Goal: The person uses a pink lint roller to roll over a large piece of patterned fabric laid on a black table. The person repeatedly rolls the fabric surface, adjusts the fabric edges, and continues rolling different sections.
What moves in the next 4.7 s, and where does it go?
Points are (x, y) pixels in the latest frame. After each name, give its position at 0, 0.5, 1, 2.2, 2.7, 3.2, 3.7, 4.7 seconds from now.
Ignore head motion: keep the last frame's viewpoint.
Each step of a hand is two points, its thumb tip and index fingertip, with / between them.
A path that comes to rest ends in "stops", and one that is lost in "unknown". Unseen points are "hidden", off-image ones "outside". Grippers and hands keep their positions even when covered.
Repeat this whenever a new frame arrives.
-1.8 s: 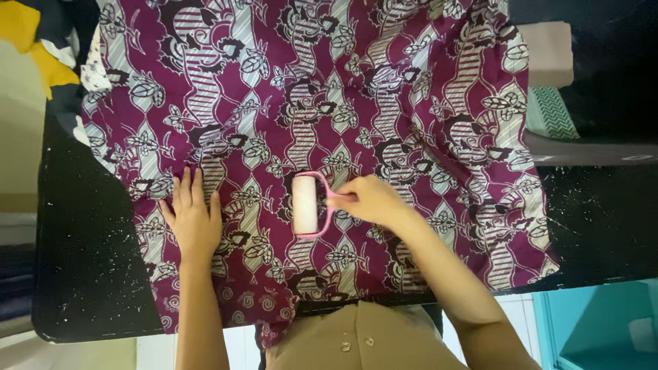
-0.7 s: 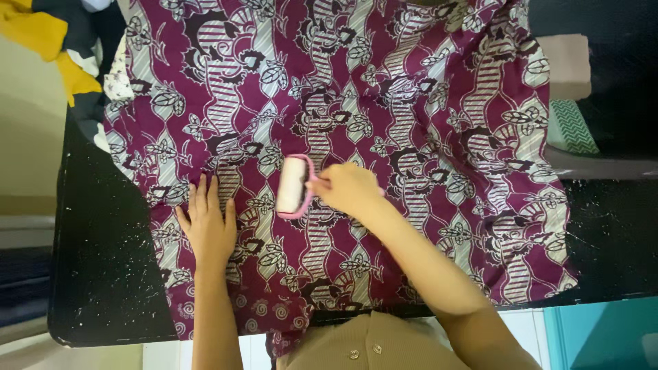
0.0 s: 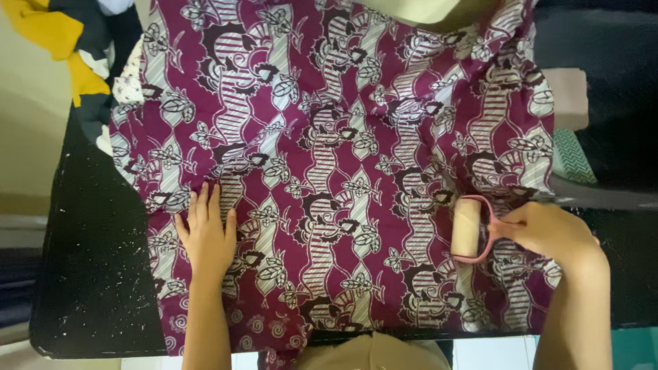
pink lint roller: (477, 228) (297, 200) (267, 201) (384, 206) (419, 224) (404, 122) (409, 194) (407, 178)
left hand: (232, 210)/(212, 186) (191, 210)/(176, 194) (214, 208)/(194, 192) (222, 208)/(202, 186) (371, 222)/(367, 187) (372, 219)/(361, 181) (374, 221)/(352, 179) (334, 188)/(312, 158)
right hand: (485, 226)/(492, 234) (307, 200)/(313, 203) (279, 201)/(285, 207) (408, 224)/(409, 194) (423, 258)/(431, 228) (390, 153)/(412, 129) (410, 213)/(420, 203) (403, 205)/(414, 186)

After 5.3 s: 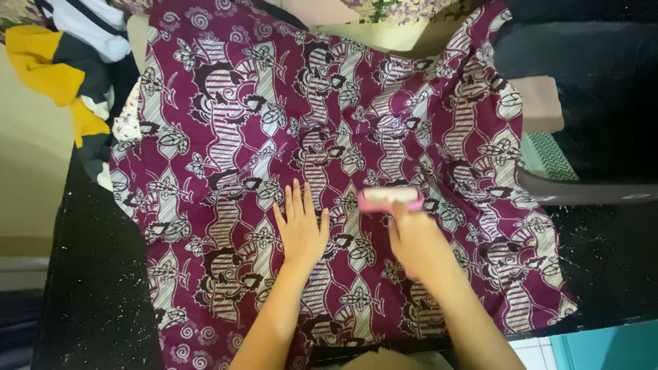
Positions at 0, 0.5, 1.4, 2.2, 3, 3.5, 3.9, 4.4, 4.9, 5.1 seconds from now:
pink lint roller: (392, 201) (371, 252) (370, 232) (281, 184) (364, 248) (266, 178) (339, 266) (315, 178) (331, 210) (351, 241)
left hand: (325, 211)/(302, 184) (325, 210)/(303, 184) (317, 210)/(303, 184) (255, 207)/(244, 187) (243, 200)/(235, 185) (242, 201)/(236, 183) (279, 212)/(272, 187) stops
right hand: (393, 221)/(398, 209) (380, 285)/(378, 251) (377, 260)/(378, 237) (295, 204)/(284, 184) (375, 267)/(363, 247) (276, 199)/(269, 179) (353, 293)/(344, 261) (324, 209)/(323, 180) (335, 237)/(337, 206) (363, 271)/(372, 226)

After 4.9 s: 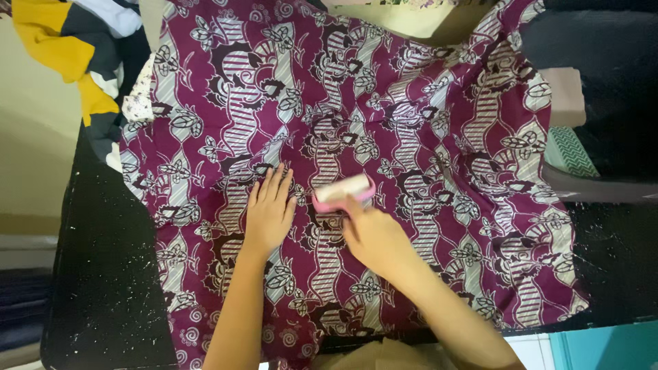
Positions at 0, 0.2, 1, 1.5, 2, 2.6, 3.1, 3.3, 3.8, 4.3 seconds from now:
pink lint roller: (345, 195) (364, 227) (346, 131) (382, 232) (381, 150) (408, 217) (417, 162) (418, 129) (441, 228) (423, 135)
right hand: (348, 222)/(352, 192) (376, 258)/(386, 213) (341, 147)/(335, 152) (391, 256)/(382, 263) (380, 169)/(372, 174) (419, 239)/(407, 248) (427, 173)/(412, 186) (426, 139)/(411, 154) (455, 246)/(440, 262) (435, 147)/(423, 165)

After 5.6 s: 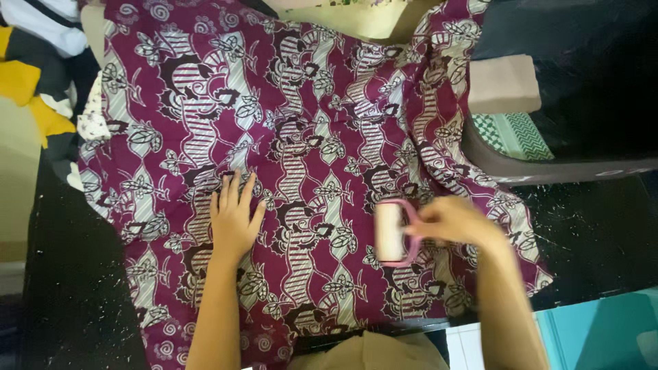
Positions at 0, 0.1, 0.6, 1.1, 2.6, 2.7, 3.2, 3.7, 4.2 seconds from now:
pink lint roller: (401, 231) (354, 231) (378, 240) (459, 244) (410, 265) (441, 263) (401, 267) (392, 268) (392, 268)
left hand: (264, 202)/(251, 172) (263, 202)/(250, 173) (264, 202)/(251, 175) (266, 208)/(258, 180) (332, 237)/(318, 204) stops
right hand: (408, 231)/(422, 239) (361, 233)/(376, 238) (388, 243)/(404, 250) (465, 247)/(489, 257) (427, 265)/(437, 268) (452, 263)/(463, 270) (415, 264)/(418, 263) (432, 131)/(466, 117) (485, 79)/(499, 93)

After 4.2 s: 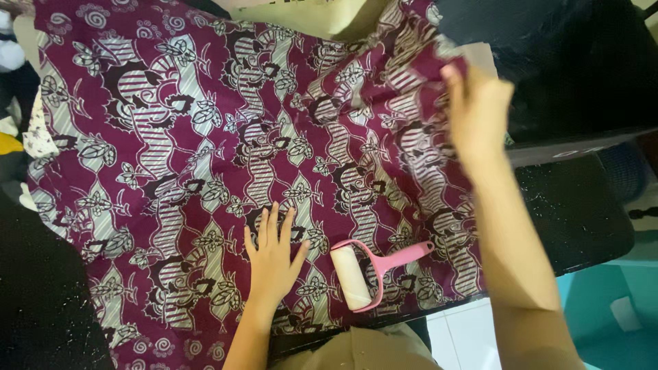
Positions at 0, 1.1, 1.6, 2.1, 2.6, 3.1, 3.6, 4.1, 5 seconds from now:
pink lint roller: (370, 269) (370, 269) (370, 269) (370, 269) (370, 269) (370, 266) (471, 235) (392, 252) (364, 257)
left hand: (306, 241)/(289, 208) (308, 240)/(293, 207) (308, 240)/(292, 208) (307, 240)/(294, 210) (298, 250)/(282, 217) (280, 248)/(259, 218) (280, 248)/(259, 218) (281, 247)/(259, 217) (110, 310)/(64, 310)
right hand: (447, 69)/(463, 83) (478, 199)/(484, 199) (482, 212)/(486, 220) (483, 202)/(500, 192) (430, 221)/(428, 192) (399, 247)/(400, 231) (486, 235)/(487, 231) (406, 253)/(418, 252) (371, 260)/(387, 259)

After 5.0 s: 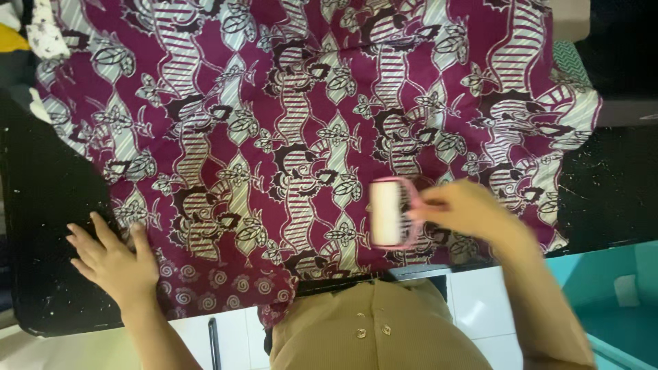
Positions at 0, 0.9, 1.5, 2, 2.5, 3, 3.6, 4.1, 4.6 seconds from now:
pink lint roller: (399, 213) (353, 207) (170, 230) (312, 183) (428, 167) (203, 162) (355, 152) (428, 166) (322, 99)
left hand: (137, 224)/(92, 216) (134, 225)/(78, 219) (110, 242)/(113, 205) (143, 231)/(127, 204) (175, 182)/(161, 157) (146, 189)/(150, 149) (175, 178)/(153, 149) (251, 153)/(230, 137) (293, 154)/(275, 123)
right hand: (411, 216)/(426, 218) (370, 209)/(372, 205) (182, 234)/(200, 229) (328, 185)/(331, 181) (448, 170)/(449, 167) (208, 164)/(229, 168) (369, 153)/(371, 156) (448, 184)/(452, 160) (327, 126)/(344, 102)

